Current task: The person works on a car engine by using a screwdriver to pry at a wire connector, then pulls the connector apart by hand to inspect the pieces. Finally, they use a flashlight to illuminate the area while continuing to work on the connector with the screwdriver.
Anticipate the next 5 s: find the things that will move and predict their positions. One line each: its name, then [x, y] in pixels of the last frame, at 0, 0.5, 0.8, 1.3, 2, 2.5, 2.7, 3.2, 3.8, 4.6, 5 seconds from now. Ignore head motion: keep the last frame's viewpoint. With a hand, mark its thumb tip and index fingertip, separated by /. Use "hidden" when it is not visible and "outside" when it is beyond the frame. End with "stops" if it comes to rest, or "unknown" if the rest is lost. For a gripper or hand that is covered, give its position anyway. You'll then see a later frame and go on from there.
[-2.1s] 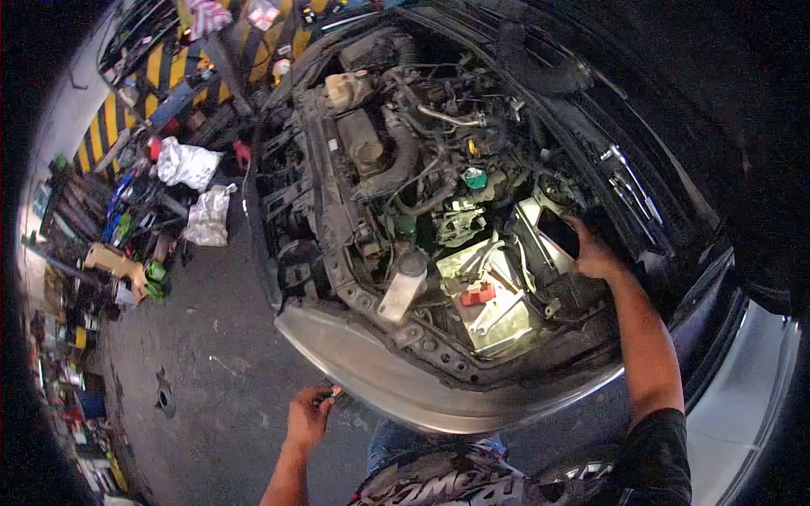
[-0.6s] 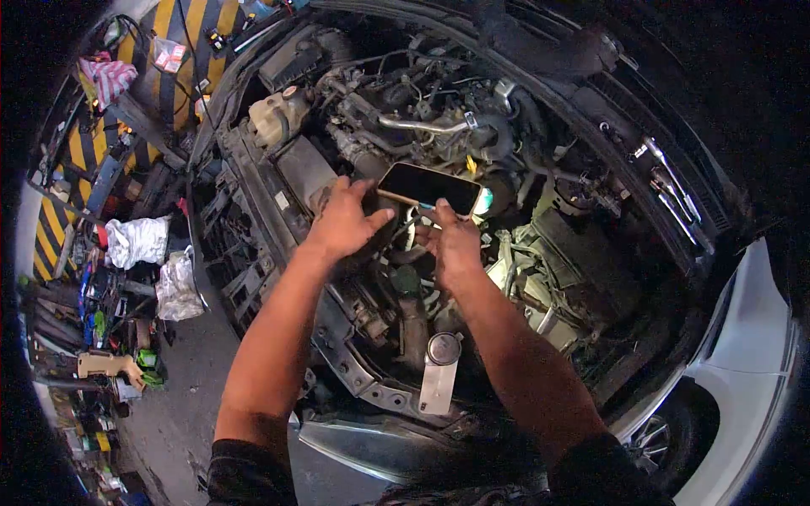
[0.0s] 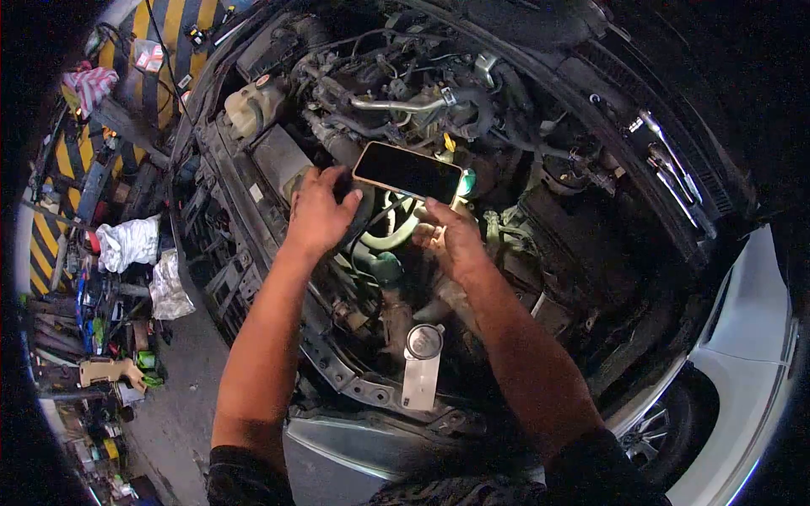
small loose black connector piece: hidden hidden hidden hidden [462, 233] [469, 231] [468, 230] [467, 232] [495, 249] [541, 280] [520, 263]
left hand: [353, 192]/[340, 169] [384, 271]/[393, 254] [451, 271]/[449, 278] [469, 250]/[464, 242] [464, 239]/[461, 229] [470, 237]/[465, 228] [469, 237]/[465, 226] [470, 238]/[468, 224] [481, 238]/[479, 227] stops
right hand: [430, 200]/[427, 203] [481, 197]/[479, 188] [482, 228]/[487, 214] [470, 227]/[479, 221] [477, 230]/[471, 221] [479, 229]/[473, 218] [476, 227]/[476, 220] [466, 228]/[477, 225] [529, 289]/[525, 274] [541, 287]/[543, 274] [519, 271]/[519, 259]

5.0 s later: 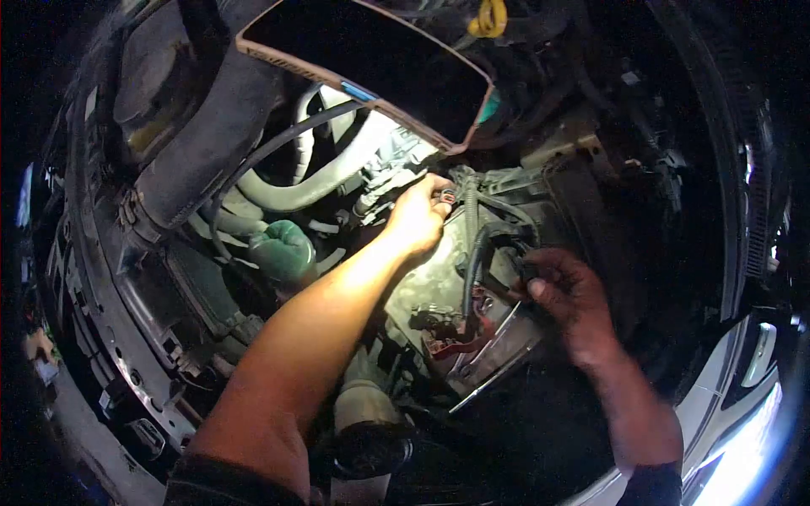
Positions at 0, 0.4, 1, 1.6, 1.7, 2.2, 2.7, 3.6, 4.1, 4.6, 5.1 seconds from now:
screwdriver with dark handle: [519, 286] [519, 286] [519, 286] [519, 286] [519, 286] [519, 286] [519, 286] [519, 286] [504, 277] [503, 290] [519, 292]
small loose black connector piece: [529, 273] [538, 275] [536, 276] [489, 229] [466, 212] [455, 192] [459, 194] hidden hidden hidden hidden
right hand: [530, 289]/[526, 264] [557, 277]/[529, 257] [555, 276]/[526, 254] [493, 243]/[501, 223] [469, 226]/[474, 208] [463, 200]/[466, 186] [459, 203]/[467, 188] [525, 298]/[513, 288] [494, 304]/[509, 283] [509, 303]/[514, 287] [520, 314]/[531, 286]

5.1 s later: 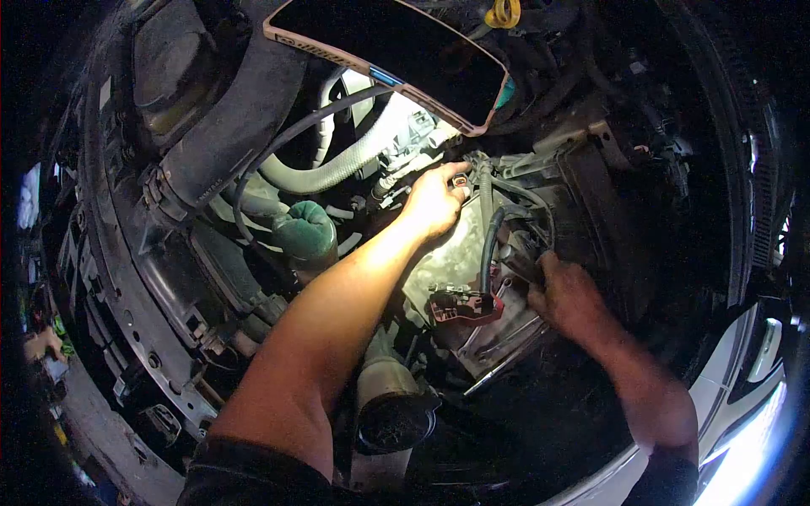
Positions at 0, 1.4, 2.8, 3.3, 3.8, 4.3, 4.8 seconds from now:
screwdriver with dark handle: [534, 273] [531, 166] [513, 159] [516, 155] [521, 152] [529, 149] [533, 149]
right hand: [535, 295]/[545, 268] [512, 160]/[522, 163] [493, 156]/[509, 155] [497, 145]/[508, 152] [503, 141]/[515, 150] [509, 141]/[525, 146] [513, 142]/[529, 142]

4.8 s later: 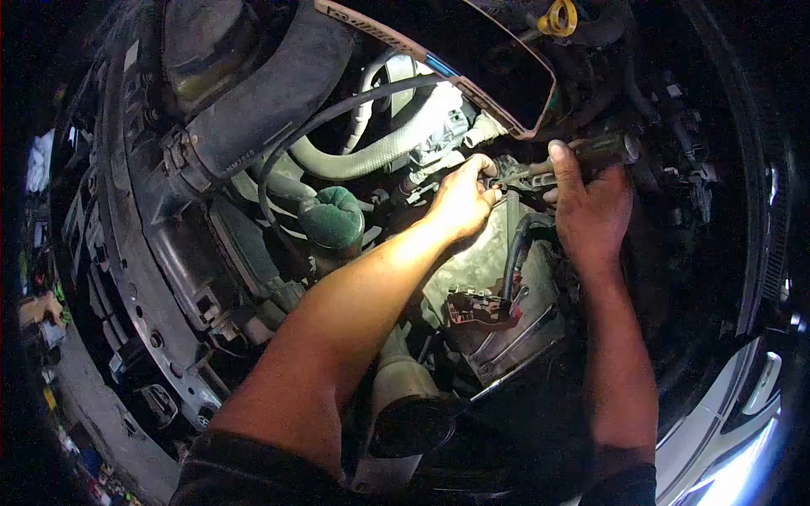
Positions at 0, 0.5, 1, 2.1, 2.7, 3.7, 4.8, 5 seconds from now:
screwdriver with dark handle: [572, 159] [577, 158] [637, 155] [547, 286] [544, 298] stops
small loose black connector piece: hidden hidden hidden hidden hidden [546, 261] [534, 262] [535, 248]
left hand: [498, 196]/[489, 176] [499, 190]/[491, 179] [497, 185]/[487, 178] [483, 172]/[482, 182] [479, 173]/[479, 181] [483, 174]/[473, 176] [484, 181]/[478, 182] [484, 179]/[477, 185]
right hand: [552, 150]/[565, 152] [553, 146]/[575, 147] [617, 141]/[633, 133] [525, 304]/[546, 290] [557, 282]/[541, 263] [561, 266]/[541, 251] [538, 274]/[527, 252] [547, 257]/[539, 237]

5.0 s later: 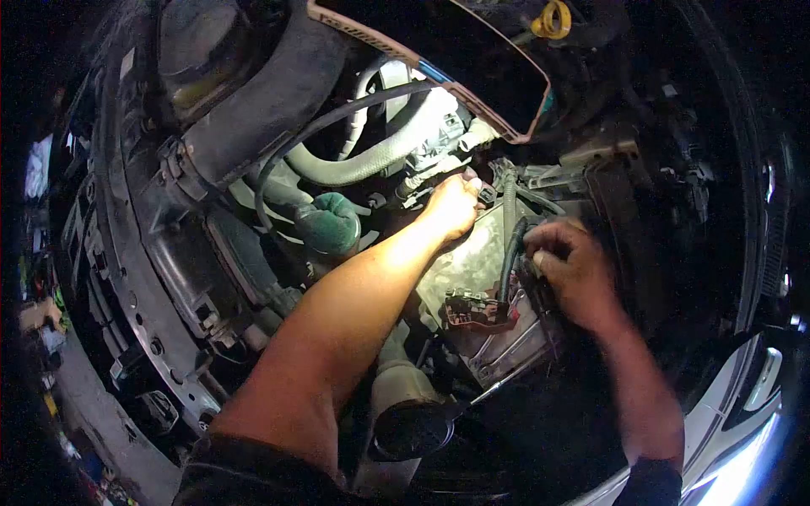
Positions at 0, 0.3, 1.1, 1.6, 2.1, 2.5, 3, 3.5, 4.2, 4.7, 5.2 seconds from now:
small loose black connector piece: [532, 250] [496, 196] [489, 189] [486, 190] [487, 192] [486, 192] [487, 192] [496, 179] [489, 193] stops
right hand: [544, 259]/[535, 239] [508, 201]/[503, 188] [491, 196]/[494, 187] [491, 198]/[494, 186] [494, 197]/[494, 189] [491, 200]/[494, 187] [490, 200]/[494, 187] [499, 187]/[501, 176] [498, 202]/[497, 182] [494, 201]/[493, 189] [494, 201]/[493, 188]

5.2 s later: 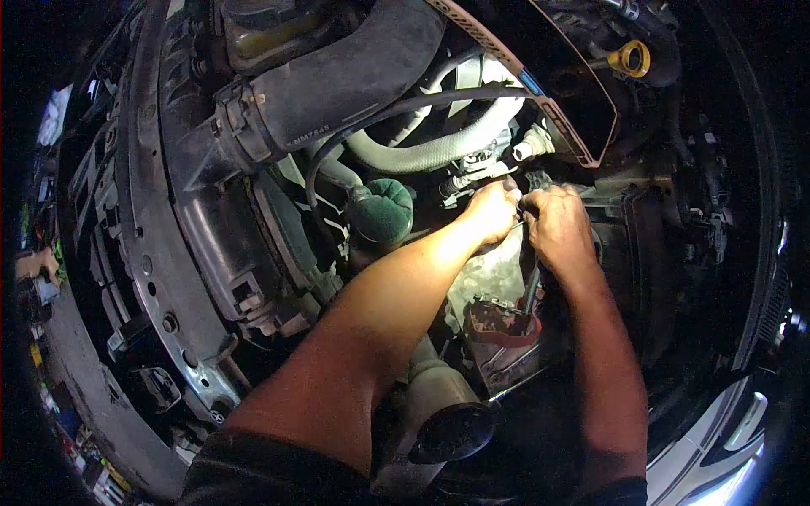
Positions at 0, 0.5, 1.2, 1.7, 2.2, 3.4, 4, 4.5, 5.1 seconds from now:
small loose black connector piece: [528, 206] [526, 205] [527, 204] [533, 189] [536, 192] [527, 202] stops
right hand: [531, 213]/[532, 200] [531, 211]/[531, 202] [532, 213]/[533, 200] [540, 192]/[540, 182] [541, 200]/[543, 187] [533, 211]/[532, 197] stops

